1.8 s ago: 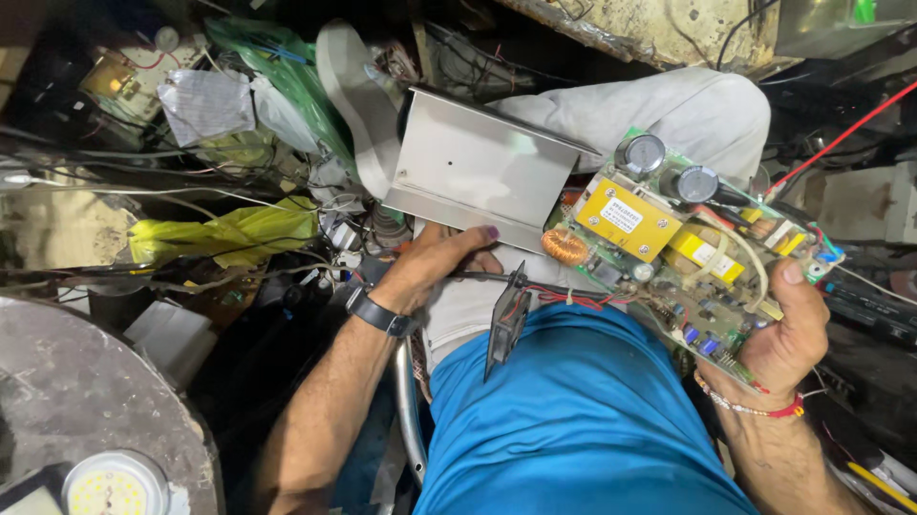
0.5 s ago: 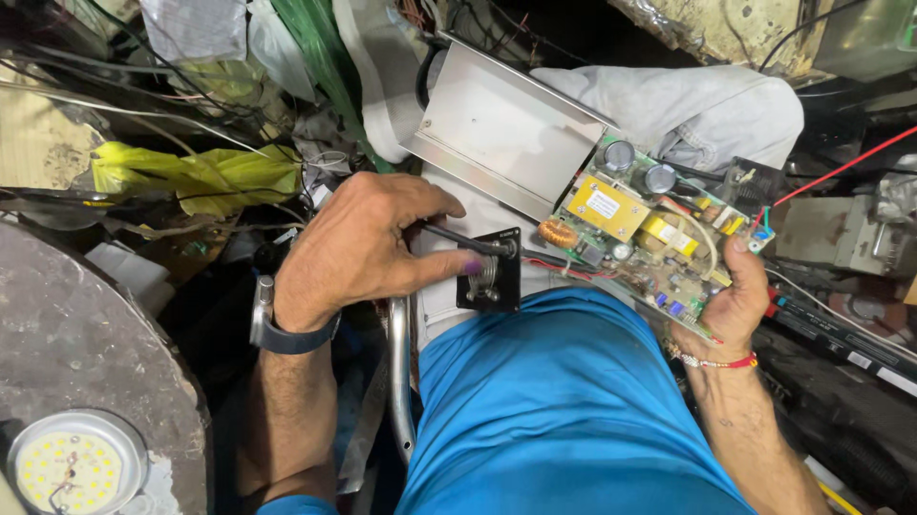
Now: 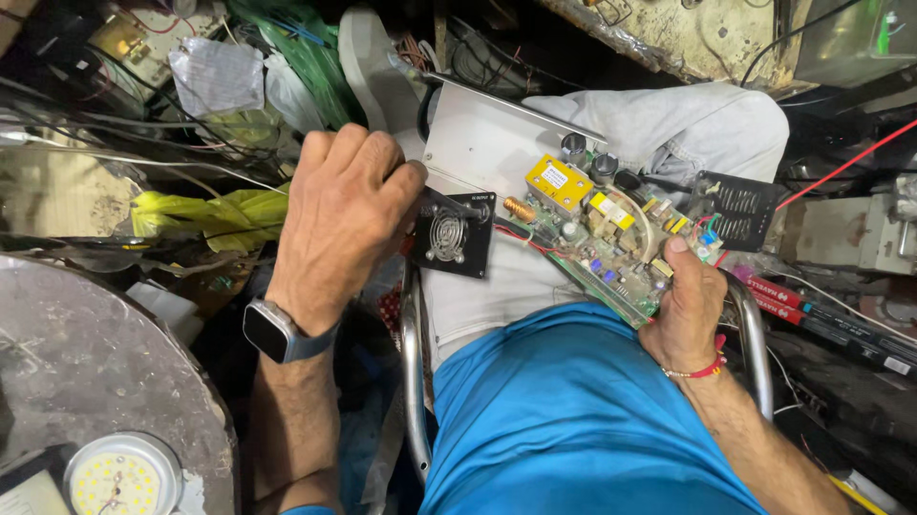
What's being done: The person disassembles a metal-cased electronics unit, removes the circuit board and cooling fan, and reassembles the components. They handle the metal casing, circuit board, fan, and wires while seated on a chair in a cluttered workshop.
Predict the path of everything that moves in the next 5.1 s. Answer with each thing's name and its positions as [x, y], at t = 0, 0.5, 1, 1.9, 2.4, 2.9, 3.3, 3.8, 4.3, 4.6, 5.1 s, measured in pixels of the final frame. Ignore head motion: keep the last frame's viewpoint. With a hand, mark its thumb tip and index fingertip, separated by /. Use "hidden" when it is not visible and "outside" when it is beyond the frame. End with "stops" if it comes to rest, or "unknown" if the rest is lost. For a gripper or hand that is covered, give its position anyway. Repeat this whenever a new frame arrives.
U-shaped metal casing: [502, 150] [512, 139] [526, 150] [514, 181] [508, 186] [505, 188] [504, 202] [506, 206] stops
green circuit board: [613, 229] [628, 244] [629, 263] [680, 288] [682, 285] [673, 272] [683, 263] [691, 242] [684, 237] stops
black panel with cooling fan: [453, 233] [476, 220] [478, 228] [511, 295] [517, 299] [515, 297] [502, 311] [505, 314] [511, 314] stops
black slotted end panel: [736, 210] [741, 214] [736, 215] [787, 175] [786, 164] [771, 148] [755, 144] [752, 143] [755, 137] stops
black power cable: [430, 195] [423, 162] [433, 198] [450, 255] [453, 259] [453, 257] [437, 277] [443, 279] [449, 279] stops
left hand: [409, 197]/[411, 178] [424, 183]/[452, 90] [511, 143]/[551, 108] [490, 158]/[542, 119] [490, 160]/[540, 123] [484, 163]/[542, 127] [486, 153]/[543, 129] [489, 148]/[539, 134] [514, 156]/[545, 135] [513, 156]/[544, 137] [493, 151]/[545, 137]
right hand: [678, 244]/[642, 232] [689, 256]/[667, 239] [706, 277]/[685, 264] [765, 291]/[754, 298] [774, 286]/[764, 297] [766, 267]/[756, 278] [780, 244]/[771, 273] [794, 221]/[787, 251] [786, 214]/[764, 237] [786, 206]/[759, 234] [792, 216]/[767, 247]

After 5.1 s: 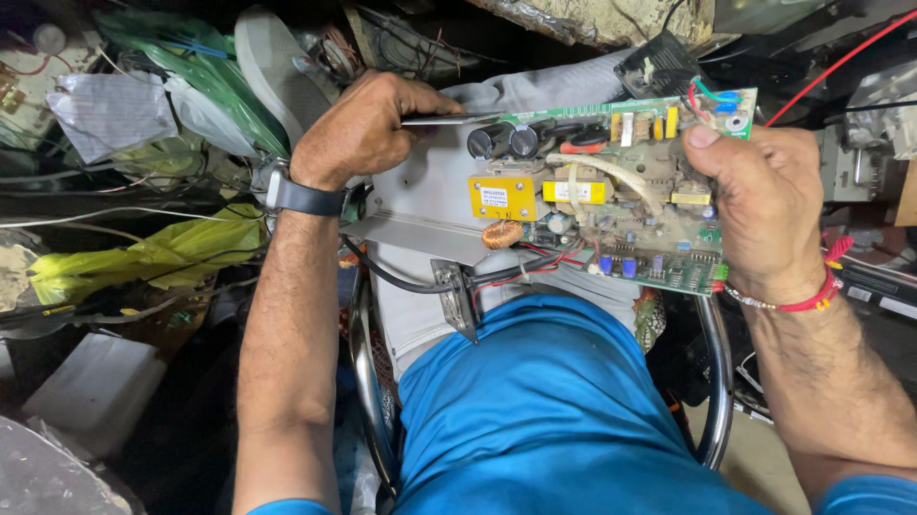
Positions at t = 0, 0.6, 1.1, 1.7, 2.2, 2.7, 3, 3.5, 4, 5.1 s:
U-shaped metal casing: [437, 186] [378, 183] [444, 156] [495, 175] [493, 188] [499, 178] [508, 149] [524, 135] [494, 150] [549, 255]
green circuit board: [605, 189] [670, 241] [684, 239] [651, 242] [646, 241] [634, 225] [646, 212] [610, 195] [609, 215] [577, 274]
black panel with cooling fan: [456, 298] [513, 343] [517, 338] [478, 311] [478, 317] [471, 302] [471, 280] [523, 314] [460, 235] [440, 334]
black slotted end panel: [656, 67] hidden hidden hidden hidden hidden hidden hidden hidden [653, 161]
black power cable: [384, 275] [378, 247] [375, 234] hidden hidden hidden hidden [372, 262] [409, 146] [459, 143]
left hand: [410, 132]/[458, 108] [493, 140]/[502, 123] [594, 148]/[615, 105] [419, 104]/[434, 95] [419, 121]/[432, 98] [425, 106]/[437, 82] [350, 82]/[408, 72] [511, 353]/[489, 341] [416, 154]/[376, 119] [433, 278]/[435, 261]
right hand: [707, 144]/[691, 182] [777, 201]/[741, 191] [749, 194]/[709, 165] [742, 223]/[705, 209] [740, 209]/[699, 203] [755, 184]/[690, 189] [763, 187]/[695, 178] [740, 184]/[666, 167] [732, 190]/[640, 176] [667, 206]/[628, 195]

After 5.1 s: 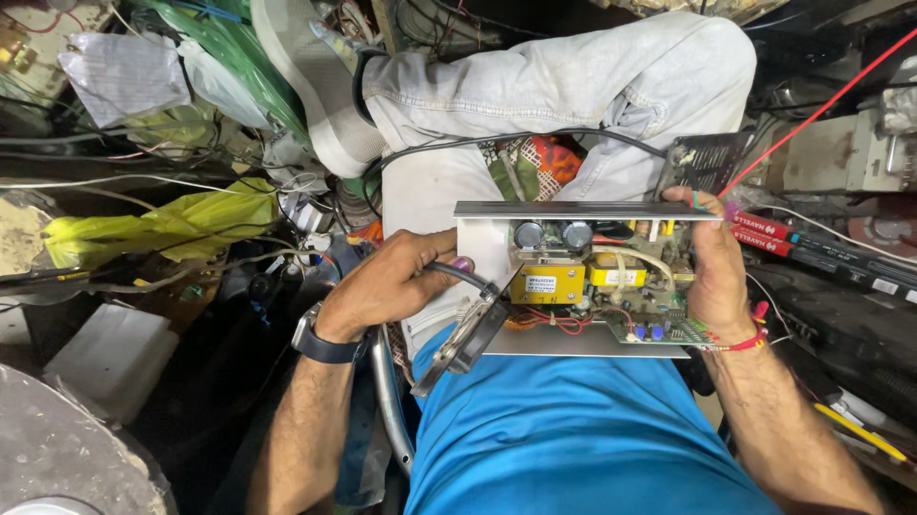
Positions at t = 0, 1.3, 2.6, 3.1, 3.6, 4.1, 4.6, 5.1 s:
U-shaped metal casing: [580, 257] [558, 262] [522, 256] [494, 251] [492, 258] [483, 263] [484, 266] [497, 273]
green circuit board: [609, 279] [581, 273] [560, 277] [527, 266] [526, 266] [509, 278] [503, 283] [513, 288]
black panel with cooling fan: [466, 338] [449, 338] [434, 322] [423, 336] [424, 343] [421, 359] [415, 362] [424, 370]
black slotted end panel: [702, 164] [675, 175] [691, 165] [650, 197] [647, 247] [631, 236] [617, 225] [604, 216]
black power cable: [494, 137] [494, 144] [497, 135] [492, 130] [558, 112] [542, 111] [511, 117] [532, 119]
left hand: [460, 280]/[463, 262] [478, 294]/[441, 195] [471, 277]/[459, 223] [444, 285]/[445, 224] [447, 289]/[440, 234] [443, 325]/[423, 241] [450, 321]/[435, 236] [422, 333]/[436, 244]
right hand: [715, 215]/[669, 198] [743, 216]/[657, 213] [718, 139]/[715, 123] [645, 170]/[641, 139] [633, 258]/[631, 226] [592, 256]/[588, 193] [588, 263]/[585, 190] [605, 251]/[592, 201]

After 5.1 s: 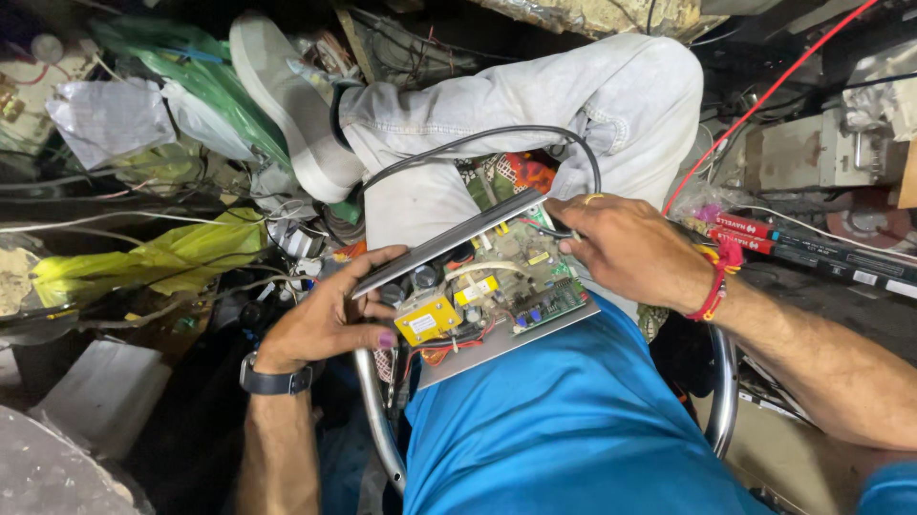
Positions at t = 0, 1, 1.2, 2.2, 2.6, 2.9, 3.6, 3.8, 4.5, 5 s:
U-shaped metal casing: [466, 279] [472, 266] [474, 263] [462, 251] [462, 235] [458, 246] [455, 250] [452, 248] [464, 252] [440, 230]
green circuit board: [481, 292] [512, 253] [510, 253] [470, 253] [453, 253] [448, 261] [447, 262] [445, 260] [450, 265] [465, 226]
black panel with cooling fan: [400, 379] [410, 353] [413, 351] [416, 344] [424, 330] [421, 340] [415, 340] [419, 338] [414, 352] [374, 339]
black slotted end panel: [562, 217] [595, 230] [583, 235] [521, 263] [520, 251] [519, 241] [516, 219] [508, 217] [526, 218] [559, 200]
black power cable: [487, 132] [429, 154] [422, 148] [399, 155] [396, 153] [398, 145] [392, 148] [382, 153] [402, 138] [447, 88]
left hand: [396, 343]/[405, 255] [408, 273]/[406, 233] [404, 272]/[403, 230] [389, 262]/[404, 222] [395, 256]/[411, 219] [392, 259]/[406, 219] [386, 263]/[404, 218] [395, 260]/[409, 217] [399, 266]/[414, 218] [380, 267]/[401, 216]
right hand: [565, 251]/[549, 204] [565, 211]/[568, 190] [556, 211]/[566, 174] [491, 274]/[472, 248] [456, 292]/[423, 253] [458, 292]/[420, 251] [453, 300]/[427, 253] [454, 298]/[427, 247] [437, 309]/[412, 257] [415, 292]/[394, 260]

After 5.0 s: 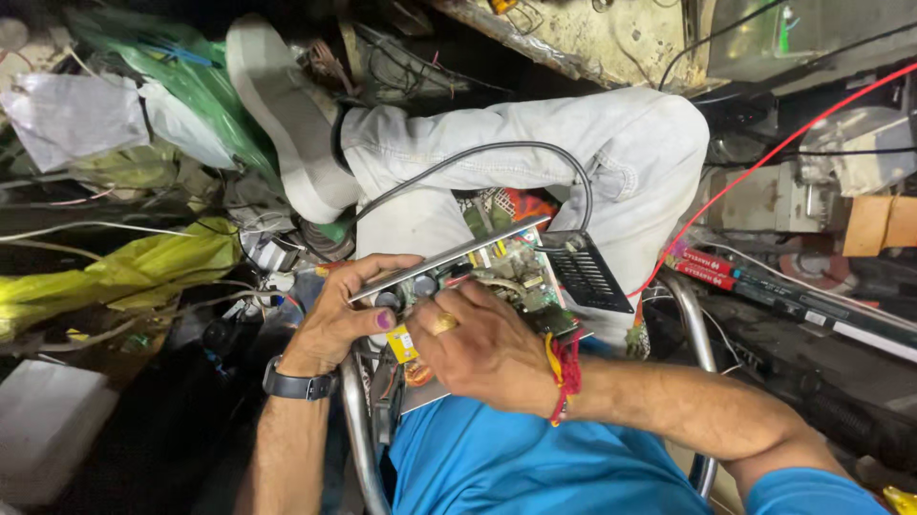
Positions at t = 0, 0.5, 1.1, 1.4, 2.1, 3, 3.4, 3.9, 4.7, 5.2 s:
U-shaped metal casing: [458, 286] [454, 300] [467, 306] [474, 307] [466, 274] [501, 246] [488, 243] [438, 275] [399, 304] [413, 304]
green circuit board: [487, 286] [461, 304] [474, 302] [476, 307] [490, 293] [524, 297] [521, 281] [461, 298] [409, 325] [428, 321]
black panel with cooling fan: [384, 401] [387, 396] [392, 405] [391, 410] [411, 415] [480, 439] [479, 413] [498, 421] [510, 321] [519, 376]
black slotted end panel: [586, 270] [558, 239] [576, 267] [563, 274] [574, 255] [570, 218] [570, 212] [511, 231] hidden hidden
black power cable: [480, 147] [469, 146] [476, 155] [451, 175] [492, 145] [426, 173] [458, 137] [450, 164] [384, 197] [379, 197]
left hand: [396, 325]/[416, 266] [393, 312]/[409, 265] [408, 308]/[421, 266] [392, 325]/[415, 270] [406, 332]/[403, 272] [435, 349]/[419, 270] [440, 453]/[425, 374] [472, 460]/[456, 414] [583, 444]/[547, 354] [422, 398]/[367, 375]
right hand: [433, 355]/[414, 320] [519, 311]/[527, 283] [601, 271]/[608, 256] [566, 293]/[574, 281] [429, 374]/[476, 282] [470, 342]/[527, 272] [463, 311]/[524, 260] [459, 295]/[470, 278] [465, 386]/[439, 339] [403, 372]/[434, 282]

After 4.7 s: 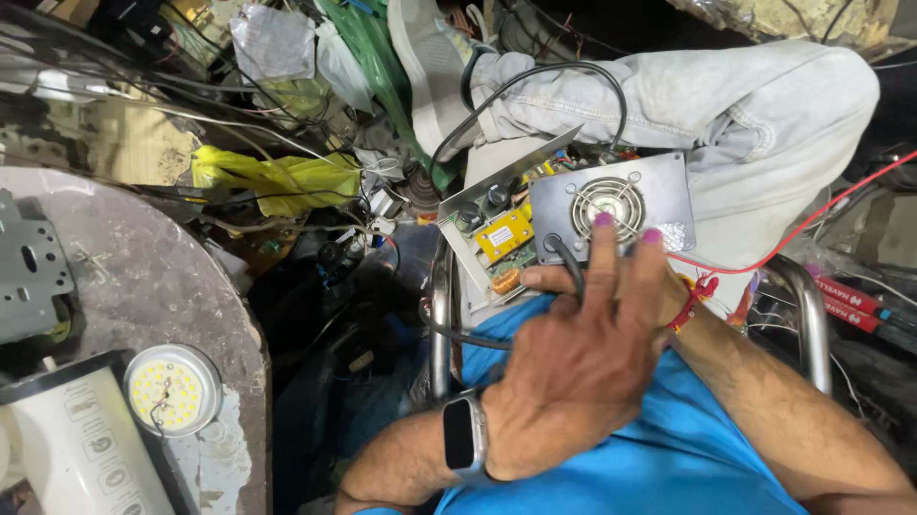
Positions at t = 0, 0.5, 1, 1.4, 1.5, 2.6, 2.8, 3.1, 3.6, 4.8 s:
U-shaped metal casing: [509, 207] [522, 203] [500, 200] [497, 198] [497, 195] [554, 188] [559, 208] [550, 241] [555, 304] [554, 131]
green circuit board: [513, 229] [532, 222] [512, 217] [498, 221] [493, 219] [580, 224] [618, 199] [692, 50] [738, 109] [750, 211]
black panel with cooling fan: [612, 210] [610, 263] [626, 215] [559, 178] [553, 178] [686, 275] [704, 280] [729, 274] [743, 312] [775, 396]
black power cable: [523, 76] [518, 79] [487, 75] [485, 65] [493, 54] [514, 31] [530, 23] [572, 5] [609, 3] [550, 361]
left hand: [660, 341]/[642, 242] [516, 274]/[477, 231] [659, 252]/[614, 173] [637, 276]/[618, 182] [627, 283]/[609, 192] [517, 289]/[507, 263] [510, 286]/[494, 249] [480, 324]/[466, 279] [448, 322]/[431, 274] [475, 142]/[484, 72]
right hand: [553, 295]/[537, 247] [502, 257]/[544, 191] [479, 262]/[533, 182] [494, 279]/[538, 210] [500, 291]/[532, 220] [538, 273]/[591, 156] [558, 241]/[640, 135] [603, 201]/[698, 128] [761, 158]/[767, 123] [784, 276]/[796, 183]

